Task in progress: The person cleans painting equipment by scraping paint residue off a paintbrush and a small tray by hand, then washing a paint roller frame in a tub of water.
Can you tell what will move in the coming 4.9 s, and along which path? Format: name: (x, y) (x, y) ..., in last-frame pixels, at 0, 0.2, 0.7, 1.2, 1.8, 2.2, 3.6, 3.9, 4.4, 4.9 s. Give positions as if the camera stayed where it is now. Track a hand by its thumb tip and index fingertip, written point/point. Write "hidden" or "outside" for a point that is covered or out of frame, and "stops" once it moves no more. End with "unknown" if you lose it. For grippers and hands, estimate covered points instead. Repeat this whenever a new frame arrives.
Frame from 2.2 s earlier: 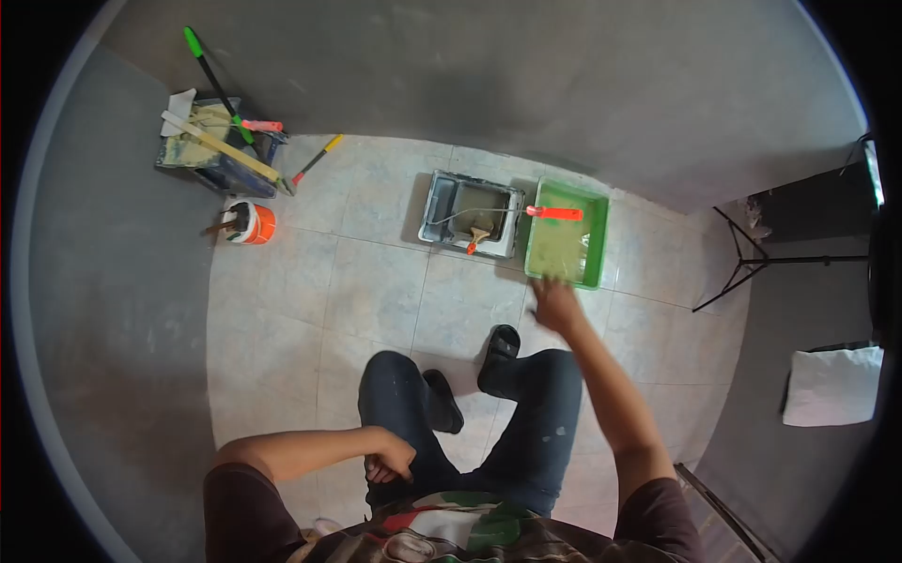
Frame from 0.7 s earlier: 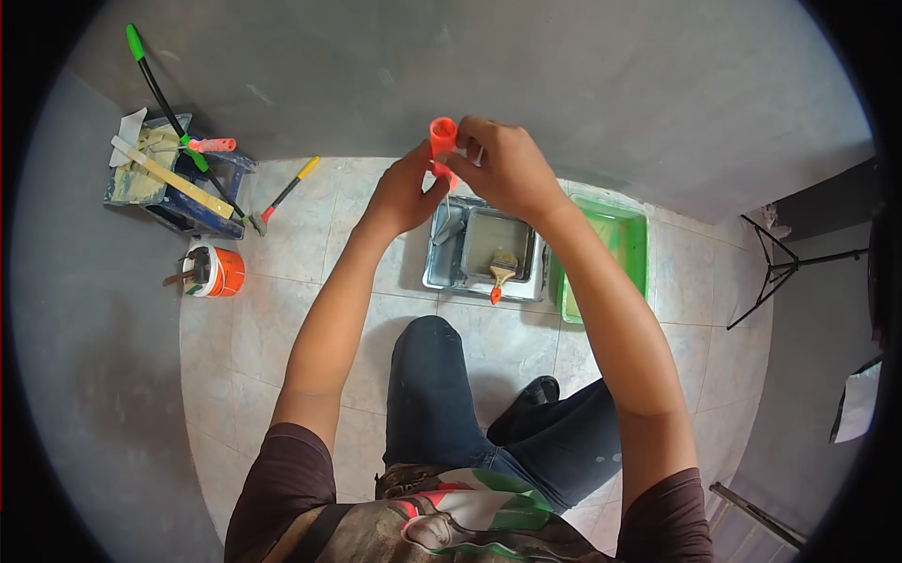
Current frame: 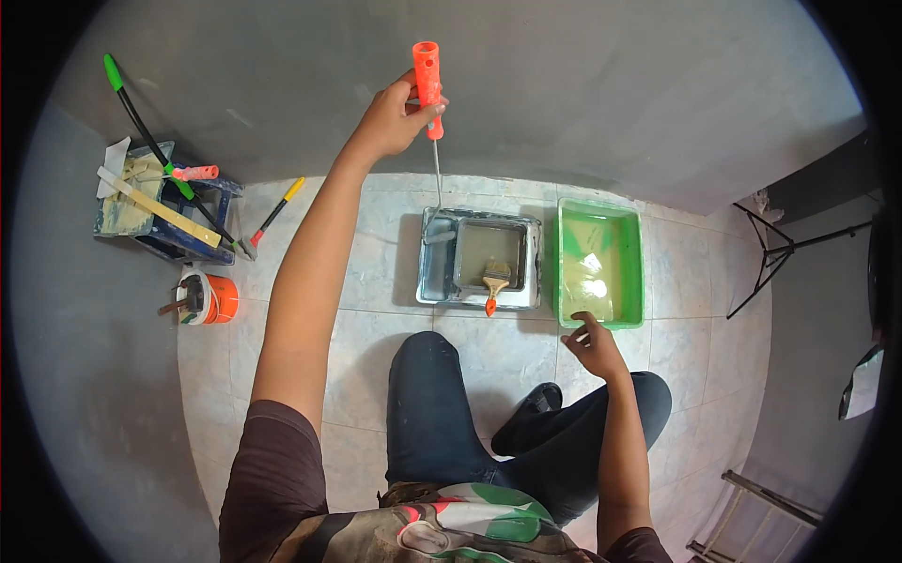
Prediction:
paint roller frame with orange handle: (435, 146) (462, 151) (455, 128) (491, 122) (497, 117) stops
wooden paintbrush with orange tip: (495, 283) (495, 283) (495, 283) (495, 283) (495, 283) (500, 272) (516, 260) (517, 273) (501, 272) (484, 266)
left hand: (443, 105)/(437, 92) (478, 118)/(476, 102) (461, 89)/(458, 75) (500, 83)/(493, 70) (467, 145)/(461, 141) (457, 325)/(459, 324) (478, 327)/(480, 326) (478, 327)/(480, 325) (479, 316)/(483, 318) (490, 265)/(495, 274)
right hand: (562, 335)/(572, 315) (547, 339)/(556, 319) (544, 349)/(553, 329) (544, 349)/(554, 329) (514, 337)/(527, 298) (500, 285)/(502, 285) (527, 258)/(529, 260) (523, 273)/(523, 273) (503, 281)/(504, 279) (488, 286)/(492, 273)

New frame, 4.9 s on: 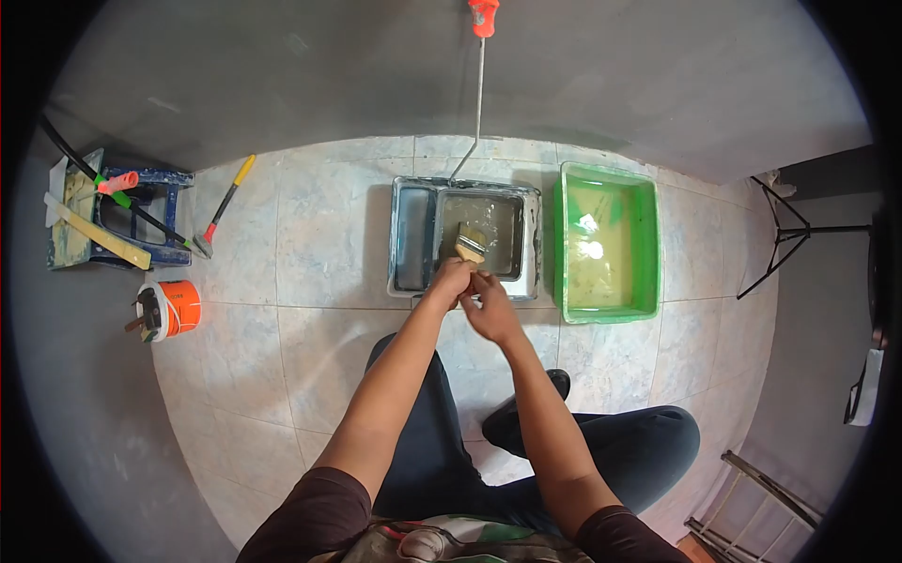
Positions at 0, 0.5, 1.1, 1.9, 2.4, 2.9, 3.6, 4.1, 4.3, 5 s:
left hand: (478, 252)/(484, 262) (468, 269)/(474, 278) (463, 270)/(462, 281) (464, 257)/(461, 274) (461, 259)/(461, 276) (462, 260)/(462, 273) (457, 259)/(458, 275) (456, 258)/(456, 273) (464, 255)/(463, 270) (462, 264)/(462, 273)
right hand: (476, 283)/(480, 265) (481, 234)/(483, 240) (471, 228)/(473, 232) (474, 230)/(478, 230) (474, 230)/(480, 235) (473, 229)/(484, 231) (473, 227)/(472, 226) (464, 242)/(474, 230) (466, 248)/(490, 230) (494, 218)/(481, 224)

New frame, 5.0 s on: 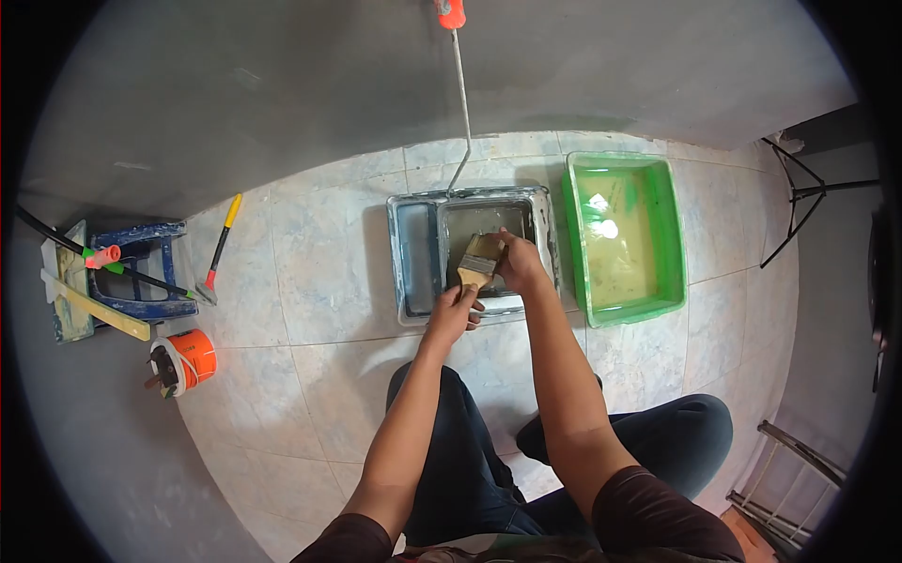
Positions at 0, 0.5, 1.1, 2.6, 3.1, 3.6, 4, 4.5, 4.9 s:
wooden paintbrush with orange tip: (475, 270) (473, 265) (478, 251) (473, 261) (478, 278) (471, 275) (468, 280) (461, 278) (467, 284)
left hand: (473, 285)/(476, 293) (471, 276)/(479, 297) (478, 258)/(484, 284) (470, 274)/(473, 300) (470, 287)/(466, 313) (469, 285)/(455, 309) (463, 292)/(446, 307) (456, 295)/(441, 313) (463, 298)/(448, 314)
right hand: (502, 227)/(489, 234) (487, 253)/(500, 246) (483, 251)/(486, 249) (489, 234)/(486, 236) (482, 228)/(470, 240) (482, 223)/(481, 242) (470, 236)/(478, 259) (456, 230)/(474, 247) (457, 237)/(475, 252)

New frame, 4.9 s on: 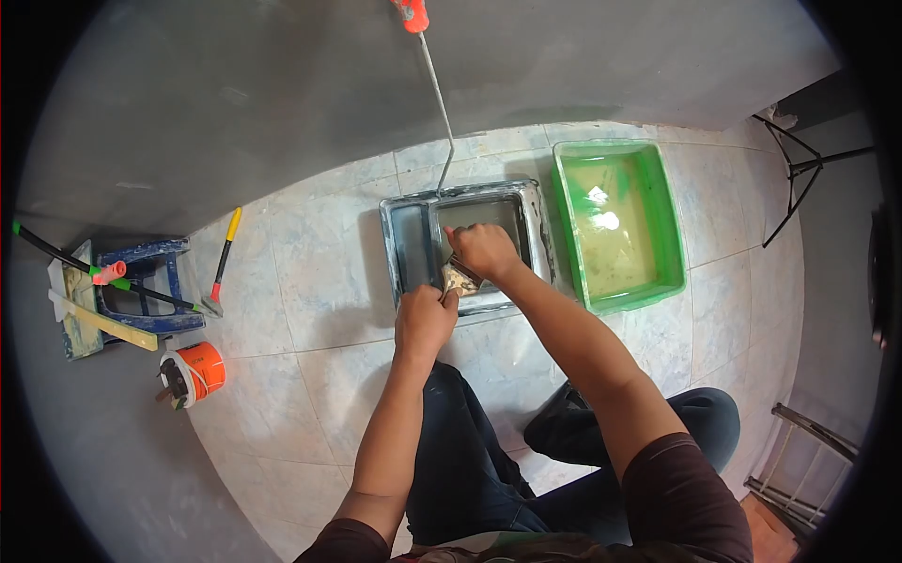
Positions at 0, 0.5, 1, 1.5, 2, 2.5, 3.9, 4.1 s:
wooden paintbrush with orange tip: (459, 279) (454, 280) (453, 281) (446, 283) (445, 281) (446, 282) (524, 264) (491, 275)
small gray square tray: (479, 239) (479, 239) (478, 241) (480, 243) (479, 243) (482, 235) (654, 226) (658, 231)
left hand: (455, 293)/(442, 309) (449, 296)/(436, 313) (450, 301)/(441, 316) (441, 301)/(433, 315) (442, 300)/(433, 314) (442, 302)/(432, 322) (517, 291)/(517, 304) (485, 300)/(488, 315)
right hand: (447, 234)/(466, 248) (480, 226)/(498, 219) (519, 247)/(528, 252) (521, 248)/(528, 253) (522, 252)/(528, 254) (525, 250)/(533, 257) (676, 262)/(669, 260) (679, 268)/(673, 269)

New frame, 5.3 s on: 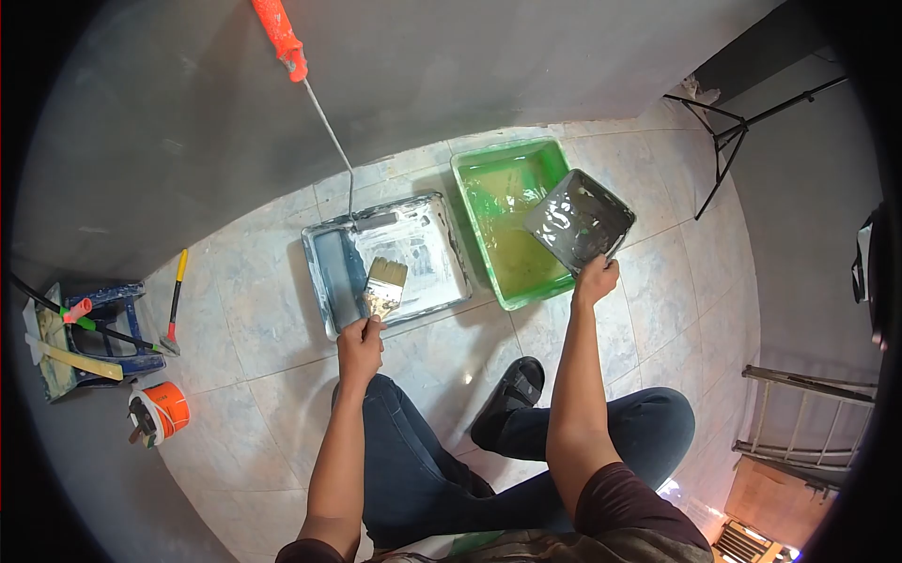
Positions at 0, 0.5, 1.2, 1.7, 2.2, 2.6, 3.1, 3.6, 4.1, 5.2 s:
wooden paintbrush with orange tip: (381, 297) (380, 299) (377, 300) (376, 299) (374, 305) (378, 305) (385, 304) (386, 300) (346, 307) (367, 304)
small gray square tray: (581, 222) (583, 217) (589, 204) (597, 173) (605, 155) (601, 177) (586, 197) (528, 176) (437, 213) (414, 293)
left hand: (376, 317)/(384, 332) (377, 318)/(385, 333) (372, 320)/(380, 335) (371, 321)/(380, 336) (371, 325)/(378, 339) (370, 327)/(379, 341) (378, 327)/(389, 342) (380, 321)/(393, 337) (353, 330)/(370, 341) (366, 327)/(379, 325)
right hand: (603, 256)/(598, 265) (603, 251)/(602, 264) (608, 240)/(615, 253) (622, 225)/(652, 203) (632, 213)/(659, 190) (614, 225)/(643, 210) (612, 224)/(615, 226) (567, 208)/(555, 210) (478, 225)/(478, 239) (430, 298)/(423, 276)

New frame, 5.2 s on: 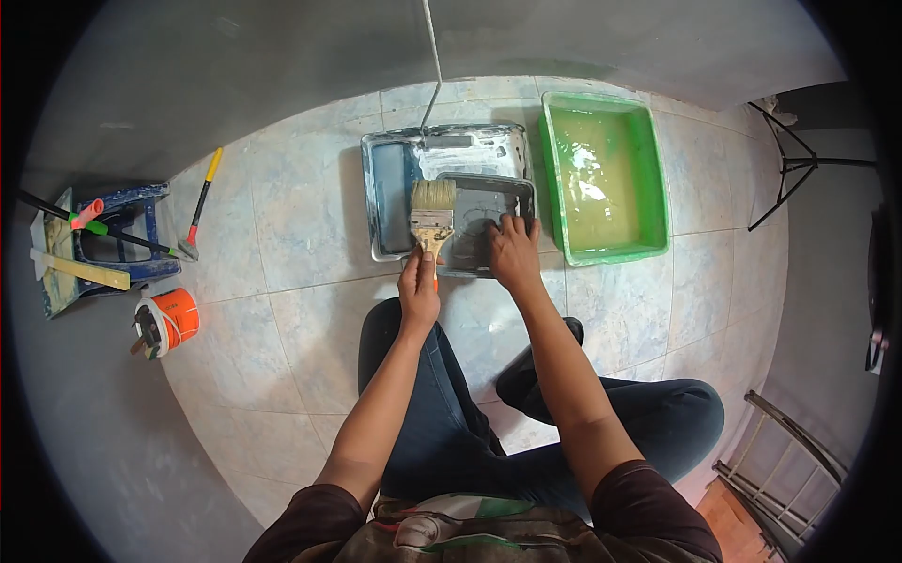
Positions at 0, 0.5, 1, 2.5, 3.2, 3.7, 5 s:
wooden paintbrush with orange tip: (431, 228) (429, 226) (429, 227) (427, 226) (427, 227) (423, 221) (488, 145)
left hand: (426, 254)/(440, 253) (424, 251)/(439, 260) (424, 252)/(439, 262) (422, 252)/(437, 262) (423, 253)/(436, 262) (419, 249)/(427, 251) (485, 133)/(474, 123)
right hand: (499, 235)/(496, 210) (493, 236)/(484, 211) (493, 226)/(492, 213) (490, 216)/(488, 208) (490, 206)/(491, 204) (517, 207)/(518, 202) (482, 247)/(491, 247)

